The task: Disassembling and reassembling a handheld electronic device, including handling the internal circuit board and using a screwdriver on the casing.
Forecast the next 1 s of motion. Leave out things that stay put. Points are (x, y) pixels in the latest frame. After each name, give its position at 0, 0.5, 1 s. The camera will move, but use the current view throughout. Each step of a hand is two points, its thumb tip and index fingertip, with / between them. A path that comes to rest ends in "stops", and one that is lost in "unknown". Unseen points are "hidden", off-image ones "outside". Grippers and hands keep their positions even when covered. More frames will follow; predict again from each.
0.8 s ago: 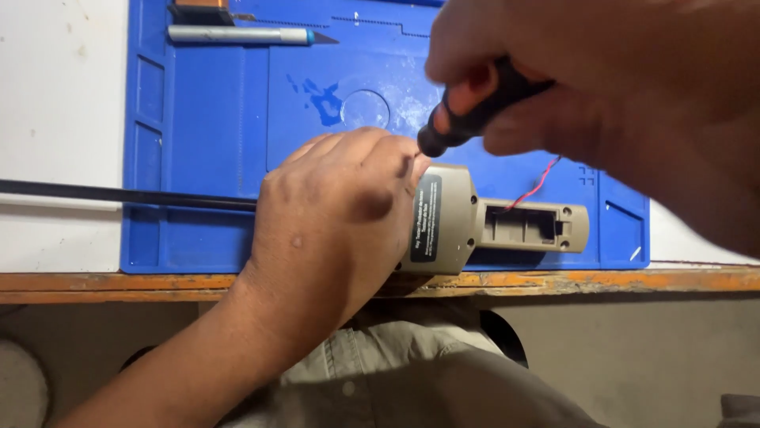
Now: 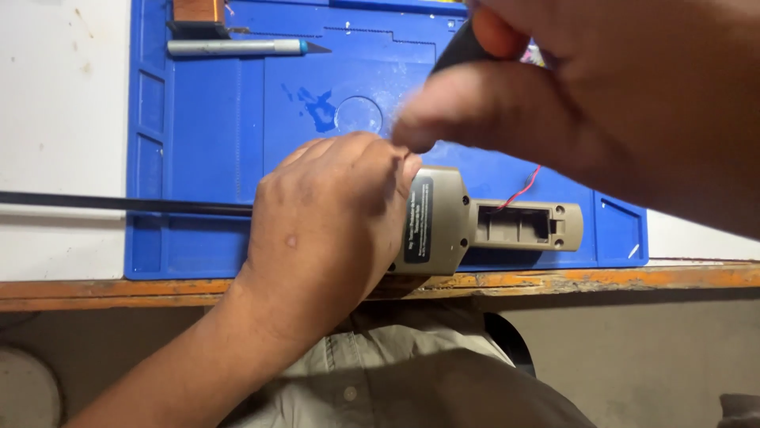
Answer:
left hand: (410, 163)/(393, 186) (409, 164)/(380, 196) (414, 177)/(397, 142)

